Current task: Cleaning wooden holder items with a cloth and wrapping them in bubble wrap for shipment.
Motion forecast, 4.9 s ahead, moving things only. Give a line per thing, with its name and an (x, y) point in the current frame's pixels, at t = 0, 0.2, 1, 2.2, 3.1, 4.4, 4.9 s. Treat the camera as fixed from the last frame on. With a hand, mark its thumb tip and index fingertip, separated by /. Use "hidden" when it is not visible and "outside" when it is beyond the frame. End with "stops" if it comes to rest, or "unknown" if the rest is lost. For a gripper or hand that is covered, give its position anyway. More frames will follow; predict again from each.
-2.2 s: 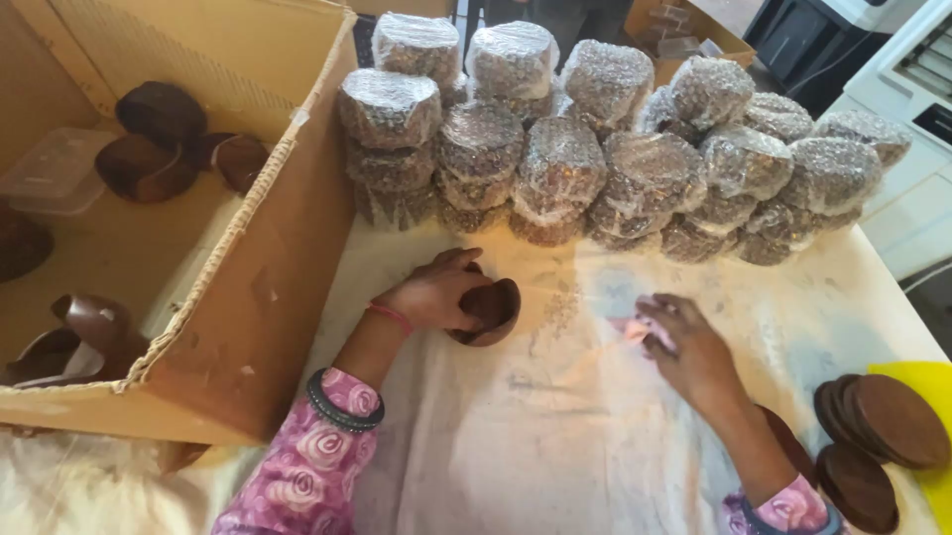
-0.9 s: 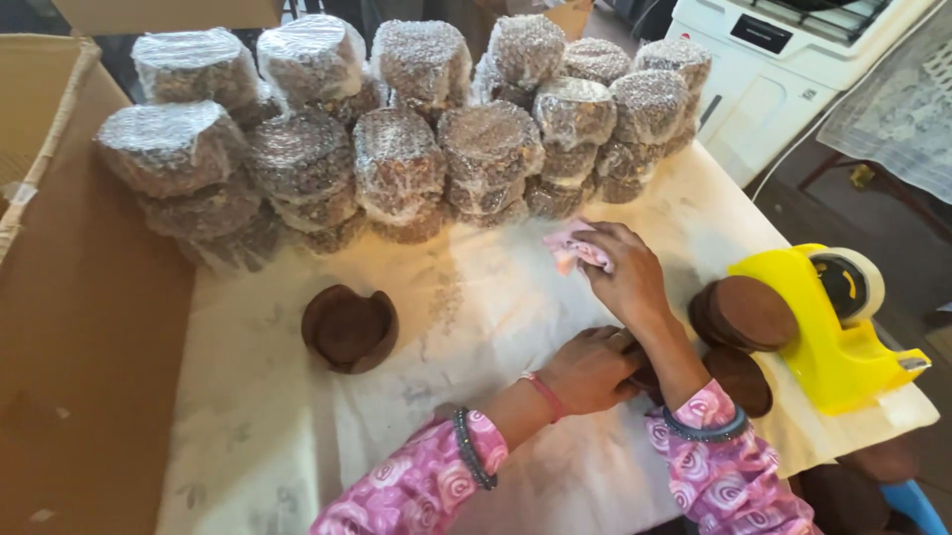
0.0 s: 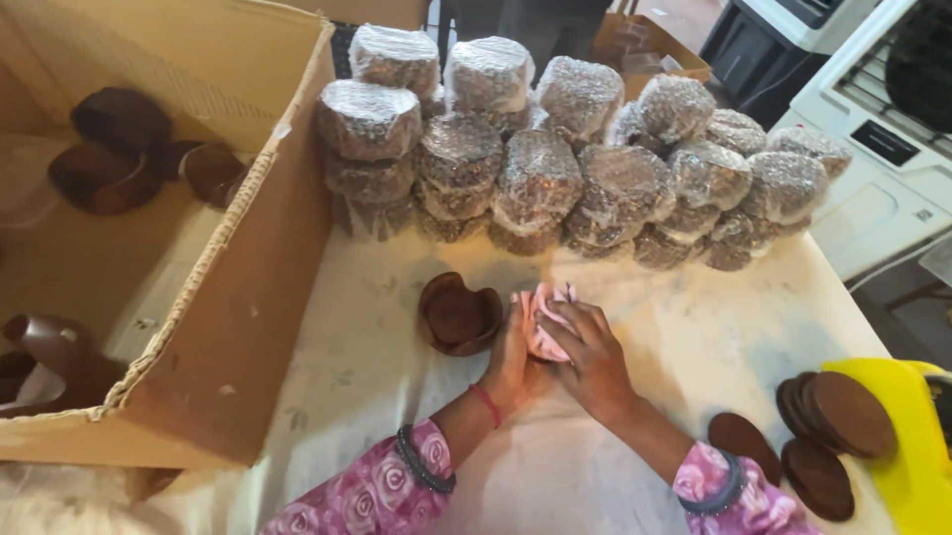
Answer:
pink cloth: (547, 321) (549, 345) (550, 329) (544, 345) (546, 341) (570, 344) (556, 323)
left hand: (514, 295)/(549, 283) (501, 291)/(541, 283) (518, 291)/(558, 291) (513, 286)/(543, 275) (504, 286)/(564, 304) (530, 298)/(536, 288) (528, 294)/(555, 292)
right hand: (563, 358)/(540, 316) (574, 375)/(543, 346) (558, 357)/(544, 319) (558, 373)/(534, 340) (547, 372)/(526, 335) (565, 334)/(575, 316) (560, 355)/(545, 310)

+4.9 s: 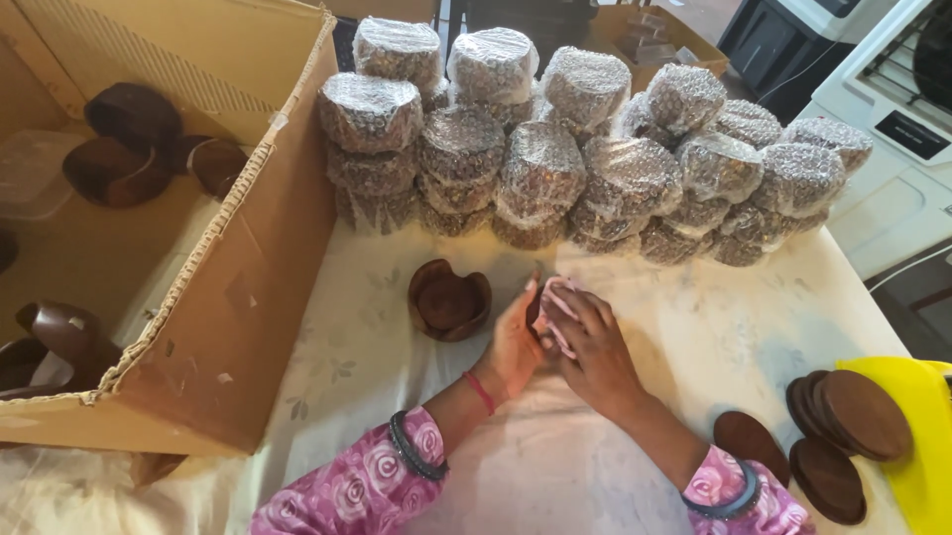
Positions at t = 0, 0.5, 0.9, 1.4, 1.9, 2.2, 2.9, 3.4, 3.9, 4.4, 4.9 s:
pink cloth: (556, 312) (558, 324) (568, 306) (562, 323) (576, 312) (565, 320) (580, 335) (570, 348) (560, 327) (585, 339) (602, 325)
round dark wooden coaster: (541, 309) (550, 330) (559, 308) (552, 304) (554, 310) (538, 300) (548, 308) (536, 317) (544, 329) (553, 337) (542, 336)
left hand: (529, 283)/(558, 282) (534, 294)/(567, 296) (538, 293)/(570, 284) (514, 298)/(539, 325) (542, 294)/(563, 283) (514, 284)/(534, 276) (525, 289)/(542, 288) (502, 279)/(540, 272) (532, 286)/(564, 309) (521, 285)/(548, 304) (523, 284)/(581, 302)
right hand: (561, 345)/(546, 300) (563, 334)/(547, 288) (557, 344)/(536, 314) (557, 358)/(531, 336) (579, 325)/(566, 283) (574, 336)/(557, 298) (577, 310)/(581, 302) (572, 345)/(560, 315) (556, 339)/(560, 285) (580, 335)/(582, 316) (637, 303)/(626, 279)

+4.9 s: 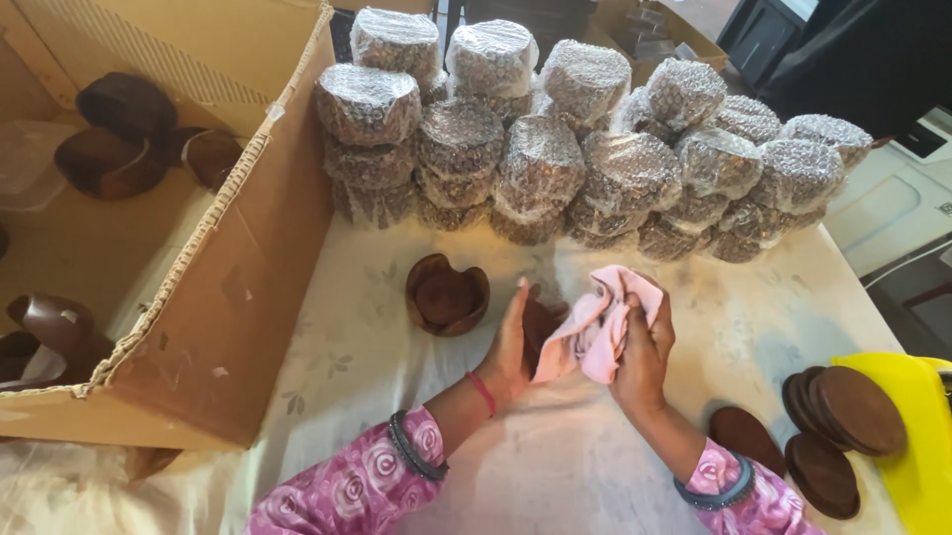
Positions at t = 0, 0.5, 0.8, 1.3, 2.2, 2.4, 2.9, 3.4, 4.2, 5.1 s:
pink cloth: (602, 321) (544, 346) (562, 355) (560, 326) (545, 333) (570, 325) (573, 331) (578, 336) (604, 336) (564, 352)
round dark wooden coaster: (543, 331) (532, 321) (544, 319) (542, 313) (541, 315) (554, 329) (547, 323) (539, 311) (523, 286) (466, 291)
left hand: (524, 280)/(581, 299) (514, 283)/(548, 286) (521, 281)/(565, 288) (526, 279)/(564, 277) (522, 283)/(563, 283) (550, 297)/(563, 321) (528, 283)/(570, 299) (541, 283)/(605, 309) (558, 301)/(518, 282) (479, 275)/(477, 239)
right hand: (638, 299)/(627, 276) (545, 369)/(532, 321) (552, 357)/(553, 342) (561, 343)/(555, 288) (550, 360)/(535, 316) (574, 327)/(564, 285) (576, 343)/(569, 309) (553, 360)/(553, 308) (616, 291)/(612, 302) (543, 384)/(551, 320)

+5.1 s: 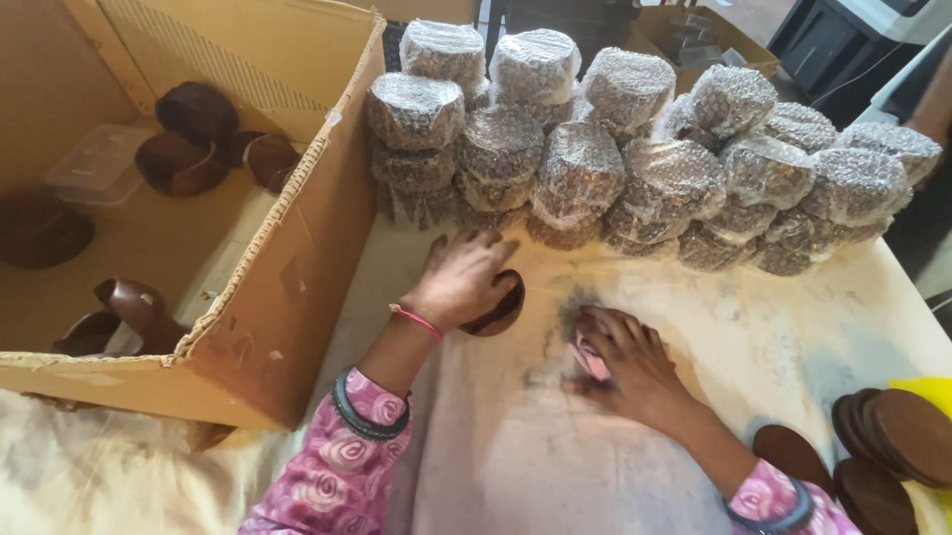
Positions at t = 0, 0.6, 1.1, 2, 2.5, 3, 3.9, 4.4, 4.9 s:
pink cloth: (591, 358) (685, 329) (765, 314) (771, 300) (710, 311) (589, 351) (603, 360) (604, 357) (638, 368)
round dark wooden coaster: (495, 293) (488, 298) (486, 303) (469, 297) stops
round dark wooden coaster: (788, 456) (788, 456) (788, 456) (782, 462) (621, 336) (594, 331) (587, 336) (587, 331) (599, 334)
left hand: (509, 277)/(509, 243) (459, 318)/(480, 279) (469, 332)/(502, 277) (755, 503)/(781, 476) (591, 317)/(607, 328) (568, 312)/(599, 330) (565, 308)/(601, 300) (565, 302)/(607, 313) (576, 307)/(594, 320)
right hand: (568, 388)/(579, 325) (670, 348)/(679, 311) (758, 320)/(765, 292) (758, 302)/(773, 286) (708, 321)/(718, 296) (593, 393)/(574, 360) (615, 392)/(592, 371) (618, 385)/(597, 369) (625, 364)/(632, 329)

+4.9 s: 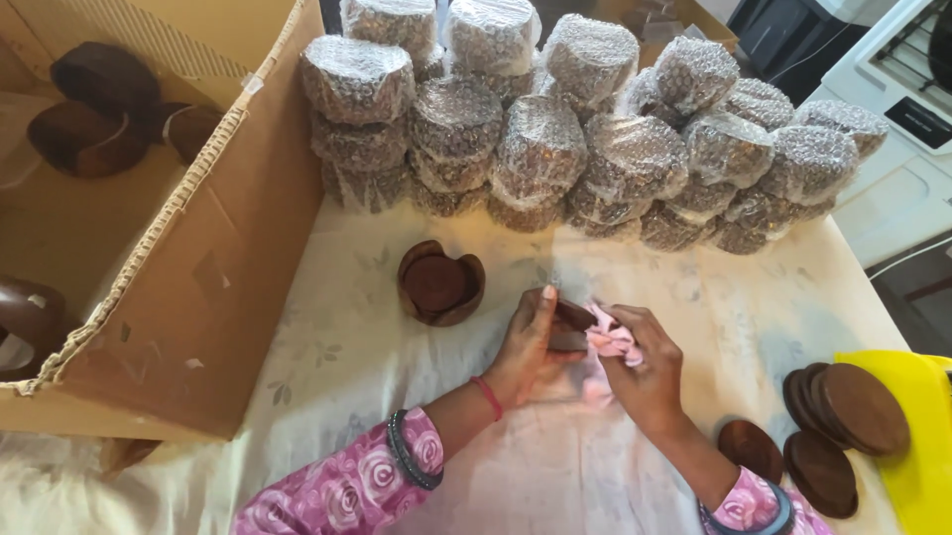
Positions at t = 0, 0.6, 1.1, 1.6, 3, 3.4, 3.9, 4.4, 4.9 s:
pink cloth: (608, 348) (590, 329) (574, 338) (587, 370) (591, 338) (609, 352) (600, 366) (599, 367) (634, 348)
round dark wooden coaster: (570, 315) (562, 318) (557, 331) (553, 333) (570, 340) (574, 333) (509, 271) (441, 280) (450, 289)
left hand: (546, 289)/(565, 301) (533, 284)/(580, 270) (546, 294)/(597, 303) (537, 287)/(549, 322) (564, 302)/(603, 302) (576, 307)/(572, 319) (520, 241)/(510, 245) (436, 249)/(433, 247) (432, 328)/(454, 258)
right hand: (596, 345)/(602, 310) (595, 352)/(583, 299) (579, 364)/(562, 320) (572, 364)/(573, 330) (599, 356)/(584, 313) (598, 341)/(594, 319) (592, 351)/(592, 332) (593, 360)/(591, 338) (630, 338)/(635, 311)

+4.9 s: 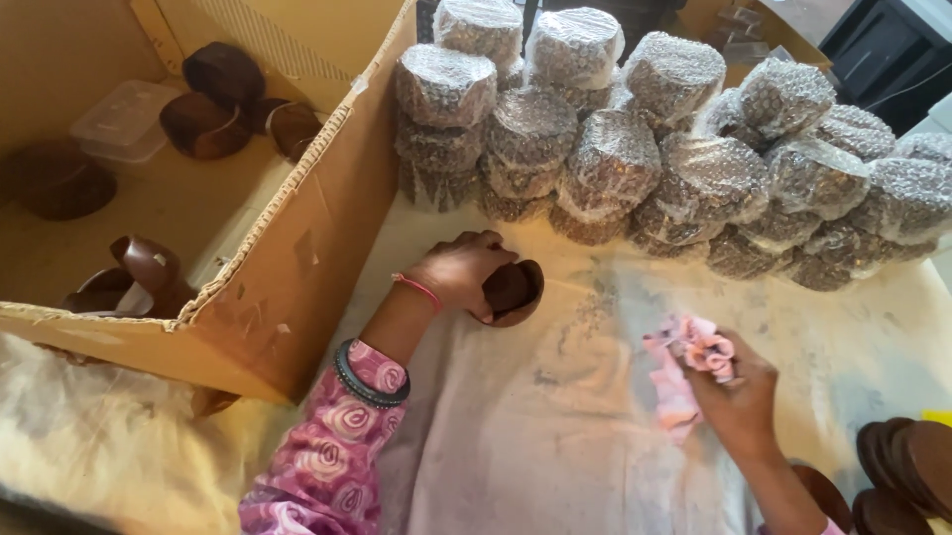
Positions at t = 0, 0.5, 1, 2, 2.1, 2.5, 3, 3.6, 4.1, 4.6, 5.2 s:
pink cloth: (686, 369) (825, 342) (688, 353) (657, 333) (665, 352) (661, 344) (569, 359) (581, 348) (591, 343) (588, 335) (577, 356)
round dark wooden coaster: (506, 287) (508, 293) (487, 284) stops
round dark wooden coaster: (818, 496) (818, 496) (818, 496) (735, 367) (652, 328) (568, 348) (557, 353) (560, 356) (561, 341) (559, 357) (554, 337)
left hand: (485, 322)/(513, 258) (490, 323)/(516, 263) (768, 494)/(785, 458) (766, 395)/(765, 367) (676, 353)/(680, 323) (544, 294)/(596, 326) (556, 299)/(600, 338) (559, 303)/(601, 338) (549, 295)/(598, 328) (557, 309)/(583, 357) (533, 292)/(583, 320)
right hand: (683, 359)/(691, 331) (817, 334)/(845, 321) (631, 364)/(641, 331) (693, 379)/(686, 355) (646, 389)/(646, 351) (660, 369)/(649, 333) (575, 394)/(554, 351) (589, 384)/(570, 337) (599, 379)/(579, 337) (594, 376)/(576, 331) (578, 396)/(564, 376)

